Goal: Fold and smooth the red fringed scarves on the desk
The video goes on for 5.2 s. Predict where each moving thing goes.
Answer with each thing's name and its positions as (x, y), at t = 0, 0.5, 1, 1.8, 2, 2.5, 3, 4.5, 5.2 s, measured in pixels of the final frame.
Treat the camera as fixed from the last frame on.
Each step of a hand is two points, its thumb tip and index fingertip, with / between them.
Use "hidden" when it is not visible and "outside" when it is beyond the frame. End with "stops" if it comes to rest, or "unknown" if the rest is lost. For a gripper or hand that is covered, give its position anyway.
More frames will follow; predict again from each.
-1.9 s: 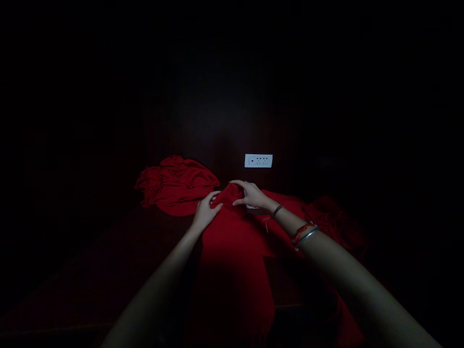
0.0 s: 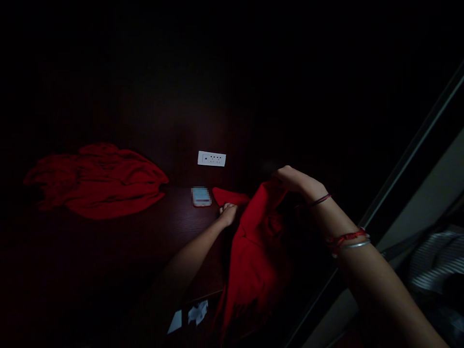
red fringed scarf: (255, 237) (219, 205) (190, 229) (246, 245) (236, 229) (102, 182) (188, 225) (151, 231) (152, 228)
left hand: (238, 212)/(240, 211) (168, 131)/(170, 131) (163, 186)/(164, 188) (222, 230)/(222, 229) (195, 200)/(199, 198) outside (187, 198)/(192, 197) (148, 208)/(153, 205) (228, 215)/(225, 206)
right hand: (281, 183)/(275, 185) (260, 168)/(249, 168) (228, 184)/(221, 186) (284, 181)/(277, 181) (285, 181)/(276, 181) (192, 161)/(180, 163) (250, 158)/(241, 152) (212, 227)/(216, 209) unknown

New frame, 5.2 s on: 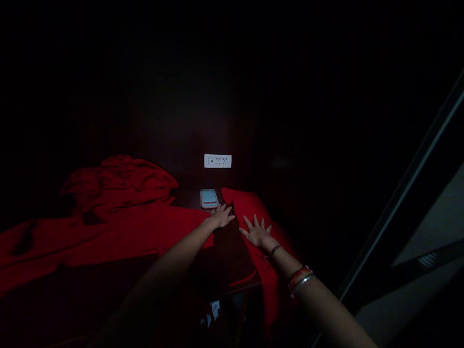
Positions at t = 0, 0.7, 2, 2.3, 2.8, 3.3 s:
red fringed scarf: (163, 230) (153, 236) (143, 240) (143, 234) (156, 236) (160, 232)
left hand: (235, 216)/(232, 207) (173, 229)/(170, 219) (136, 257)/(139, 268) (151, 256)/(153, 251) (152, 243)/(148, 234) (166, 240)/(150, 223)

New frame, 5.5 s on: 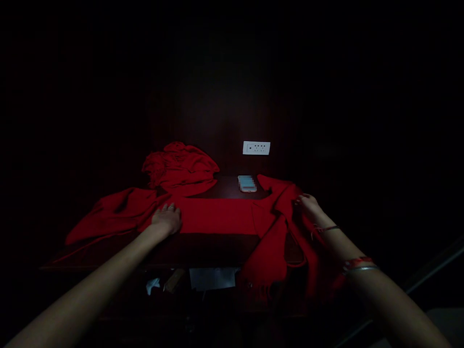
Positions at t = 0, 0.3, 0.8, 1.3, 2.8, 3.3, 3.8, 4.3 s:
left hand: (185, 217)/(181, 209) (229, 213)/(226, 203) (222, 214)/(221, 204) (240, 213)/(239, 204) (249, 214)/(245, 201) (243, 215)/(235, 204) (252, 205)/(250, 206) (247, 203)/(244, 199)

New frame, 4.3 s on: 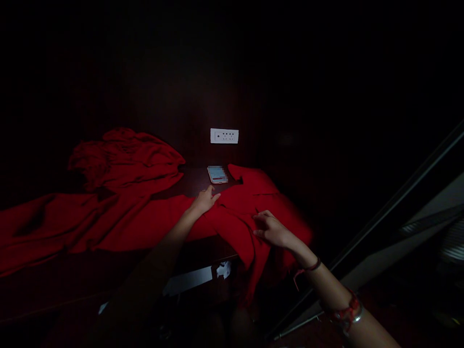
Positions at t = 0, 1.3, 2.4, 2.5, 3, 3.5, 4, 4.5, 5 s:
red fringed scarf: (187, 218) (191, 216) (187, 217) (186, 215) (162, 216) (184, 215) (183, 211) (179, 211) (177, 210)
left hand: (219, 195)/(216, 191) (219, 221)/(219, 215) (208, 208)/(202, 196) (207, 208)/(202, 198) (136, 200)/(142, 196) (188, 206)/(187, 194) (183, 196)/(185, 187) (180, 201)/(182, 210) (187, 220)/(187, 218)
right hand: (255, 232)/(251, 218) (262, 228)/(254, 223) (254, 192)/(257, 178) (254, 182)/(256, 167) (180, 201)/(175, 190) (217, 197)/(217, 190) (216, 198)/(215, 185) (185, 237)/(183, 237) (214, 233)/(219, 235)

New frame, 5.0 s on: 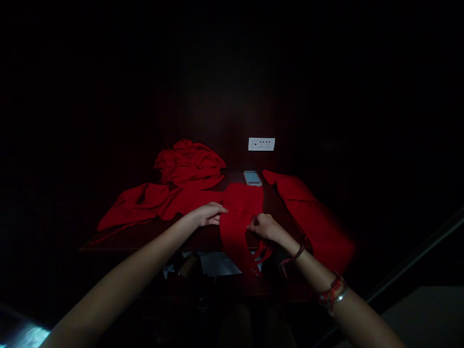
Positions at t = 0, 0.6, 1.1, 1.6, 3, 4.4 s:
red fringed scarf: (221, 203) (219, 207) (219, 206) (224, 208) (230, 210) (223, 211)
left hand: (228, 212)/(228, 211) (211, 209)/(210, 209) (216, 215)/(215, 215) (232, 228)/(231, 218) (233, 207)/(230, 201) (217, 195)/(214, 192)
right hand: (249, 227)/(253, 230) (239, 218)/(246, 224) (248, 217)/(248, 218) (268, 221)/(269, 207) (277, 208)/(276, 203) (236, 205)/(234, 196)

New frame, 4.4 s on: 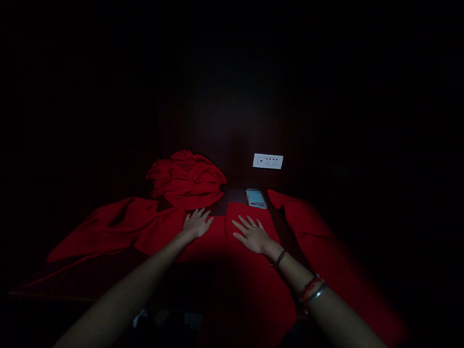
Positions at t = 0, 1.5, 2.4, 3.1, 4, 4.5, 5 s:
red fringed scarf: (218, 240) (219, 242) (215, 241) (220, 244) (226, 243) (220, 248) (223, 246)
left hand: (213, 219)/(209, 212) (230, 235)/(220, 217) (234, 249)/(218, 221) (233, 232)/(216, 213) (235, 229)/(221, 213) (230, 232)/(211, 217) (235, 229)/(220, 212)
right hand: (234, 235)/(232, 221) (244, 208)/(242, 206) (241, 197)/(238, 196) (235, 211)/(235, 203) (243, 236)/(244, 222) (244, 233)/(245, 221) (250, 237)/(253, 223)

